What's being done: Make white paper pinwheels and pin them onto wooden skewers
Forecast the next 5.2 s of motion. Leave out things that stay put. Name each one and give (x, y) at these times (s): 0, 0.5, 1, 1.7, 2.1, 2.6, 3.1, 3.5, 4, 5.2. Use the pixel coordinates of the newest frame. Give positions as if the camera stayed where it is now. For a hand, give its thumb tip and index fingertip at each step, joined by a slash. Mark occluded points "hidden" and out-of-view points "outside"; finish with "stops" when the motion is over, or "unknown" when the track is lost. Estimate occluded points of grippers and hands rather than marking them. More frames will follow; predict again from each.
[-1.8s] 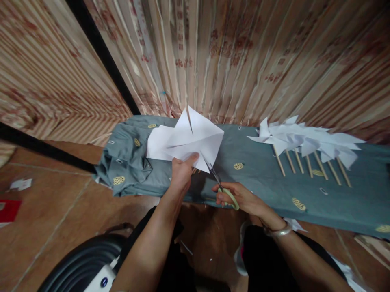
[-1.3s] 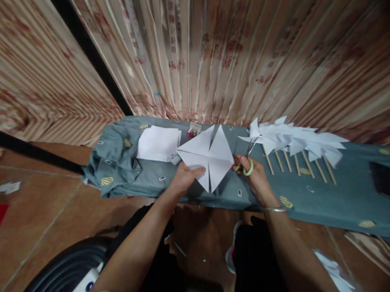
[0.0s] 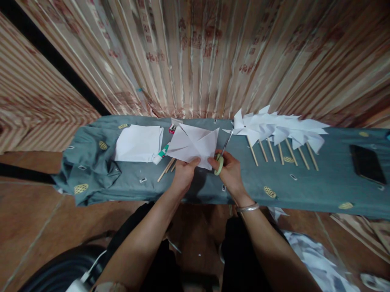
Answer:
white paper square with diagonal slits: (194, 144) (168, 133) (174, 137) (177, 139) (177, 139) (175, 138) (174, 138) (173, 138) (172, 138) (179, 141)
green-handled scissors: (222, 154) (198, 177) (193, 176) (194, 175) (193, 175) (193, 175) (193, 175) (193, 174) stops
left hand: (203, 157)/(197, 147) (179, 143)/(171, 138) (183, 149)/(177, 146) (185, 151)/(180, 151) (185, 151)/(179, 149) (181, 150)/(175, 144) (180, 150)/(175, 144) (180, 149)/(175, 144) (179, 152)/(174, 156) (184, 156)/(180, 157)
right hand: (207, 158)/(212, 155) (190, 187)/(188, 184) (186, 186)/(186, 184) (186, 186)/(187, 186) (186, 186)/(187, 185) (186, 186)/(187, 185) (185, 188)/(187, 184) (185, 187)/(188, 184) (186, 185)/(189, 183) (185, 184)/(189, 181)

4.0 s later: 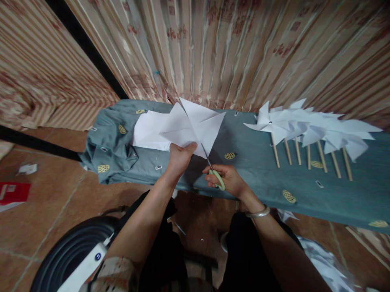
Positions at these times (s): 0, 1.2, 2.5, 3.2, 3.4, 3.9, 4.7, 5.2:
white paper square with diagonal slits: (192, 128) (200, 132) (204, 136) (204, 136) (204, 136) (204, 136) (192, 128) (208, 133)
green-handled scissors: (210, 166) (212, 166) (214, 165) (214, 165) (214, 165) (213, 165) (238, 169) (250, 154)
left hand: (198, 143)/(192, 147) (204, 148)/(199, 149) (207, 152)/(203, 151) (208, 152)/(203, 153) (208, 153)/(203, 153) (208, 152)/(203, 153) (197, 141)/(193, 136) (212, 148)/(207, 144)
right hand: (203, 178)/(204, 176) (202, 177)/(205, 173) (203, 174)/(209, 177) (203, 172)/(210, 179) (203, 171)/(211, 178) (203, 172)/(212, 178) (229, 171)/(235, 162) (247, 160)/(253, 149)

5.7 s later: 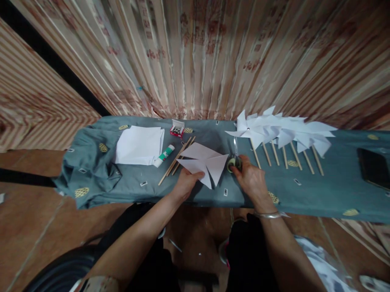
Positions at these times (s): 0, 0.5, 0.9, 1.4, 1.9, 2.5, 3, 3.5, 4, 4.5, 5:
green and white glue stick: (166, 154) (166, 154) (166, 154) (166, 154) (166, 154) (166, 154) (166, 154) (167, 154) (174, 153) (197, 163) (219, 154)
white glue stick cap: (158, 163) (158, 163) (158, 163) (158, 163) (158, 163) (158, 163) hidden hidden hidden (183, 170) (181, 169)
left hand: (206, 173)/(203, 164) (191, 171)/(180, 149) (203, 182)/(208, 172) (205, 183)/(208, 171) (205, 182)/(207, 171) (204, 181)/(206, 168) (175, 160)/(178, 149) (163, 164)/(164, 154) (169, 161)/(170, 154) (191, 172)/(191, 162) (187, 170)/(192, 162)
right hand: (234, 166)/(240, 157) (240, 163)/(241, 163) (223, 159)/(222, 155) (212, 159)/(211, 161) (232, 156)/(228, 154) (216, 164)/(212, 161) (213, 164)/(209, 161) (212, 163)/(208, 161) (211, 163)/(208, 160) (196, 165)/(197, 162) (222, 150)/(220, 156)

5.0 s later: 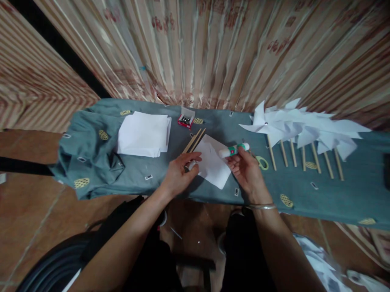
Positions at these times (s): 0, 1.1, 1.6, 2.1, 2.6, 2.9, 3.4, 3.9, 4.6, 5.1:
green and white glue stick: (234, 151) (226, 152) (225, 152) (223, 151) (222, 151) (221, 151) (221, 151) (220, 152) (222, 155) (224, 155)
left hand: (197, 166)/(202, 157) (210, 182)/(220, 174) (211, 183)/(220, 177) (212, 183)/(220, 178) (212, 182)/(220, 178) (213, 181)/(220, 178) (212, 181)/(220, 179) (214, 181)/(218, 180) (213, 181)/(219, 178) (213, 180)/(220, 177)
right hand: (238, 146)/(234, 152) (218, 156)/(224, 153) (216, 156)/(222, 153) (214, 156)/(220, 153) (214, 156)/(219, 154) (213, 157)/(218, 154) (211, 156)/(217, 154) (212, 159)/(216, 155) (213, 161)/(218, 156) (216, 161)/(220, 157)

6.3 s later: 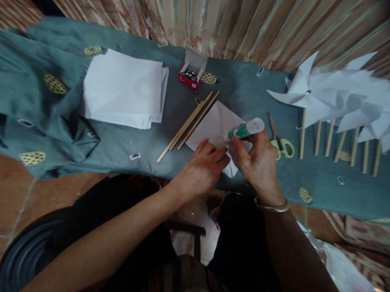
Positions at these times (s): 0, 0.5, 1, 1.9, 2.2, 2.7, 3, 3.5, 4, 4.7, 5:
green and white glue stick: (246, 130) (242, 127) (240, 126) (262, 143) (252, 146) (240, 146) (226, 147) (179, 119) (166, 124) stops
white glue stick cap: hidden hidden hidden (215, 146) (215, 150) (213, 150) (206, 153) (158, 130) (150, 135) stops
left hand: (221, 167)/(228, 163) (222, 166)/(229, 164) (220, 167)/(228, 164) (225, 155)/(223, 139) (225, 160)/(225, 142) (219, 159)/(222, 142) (213, 160)/(220, 145) (169, 133)/(166, 120) (164, 141)/(155, 117) (216, 163)/(215, 159) (215, 160)/(215, 158)
right hand: (232, 137)/(238, 133) (229, 135)/(235, 131) (227, 135)/(232, 129) (276, 146)/(264, 141) (263, 153)/(253, 145) (247, 155)/(242, 148) (233, 153)/(224, 150) (247, 160)/(234, 151) (238, 173)/(227, 158) (236, 174)/(229, 157) (230, 170)/(230, 156)

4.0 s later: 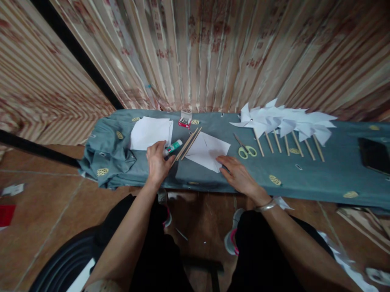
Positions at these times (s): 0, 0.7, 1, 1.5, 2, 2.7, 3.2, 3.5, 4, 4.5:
left hand: (174, 155)/(168, 142) (207, 165)/(207, 164) (205, 162)/(206, 163) (206, 164)/(207, 164) (206, 163)/(207, 160) (207, 165)/(210, 162) stops
right hand: (221, 168)/(213, 161) (222, 170)/(214, 160) (216, 168)/(214, 159) (214, 158)/(212, 157) (212, 153)/(211, 154) (210, 153)/(209, 154) (210, 153)/(209, 154) (210, 152)/(209, 154) (210, 153)/(209, 153) (210, 152)/(206, 152)

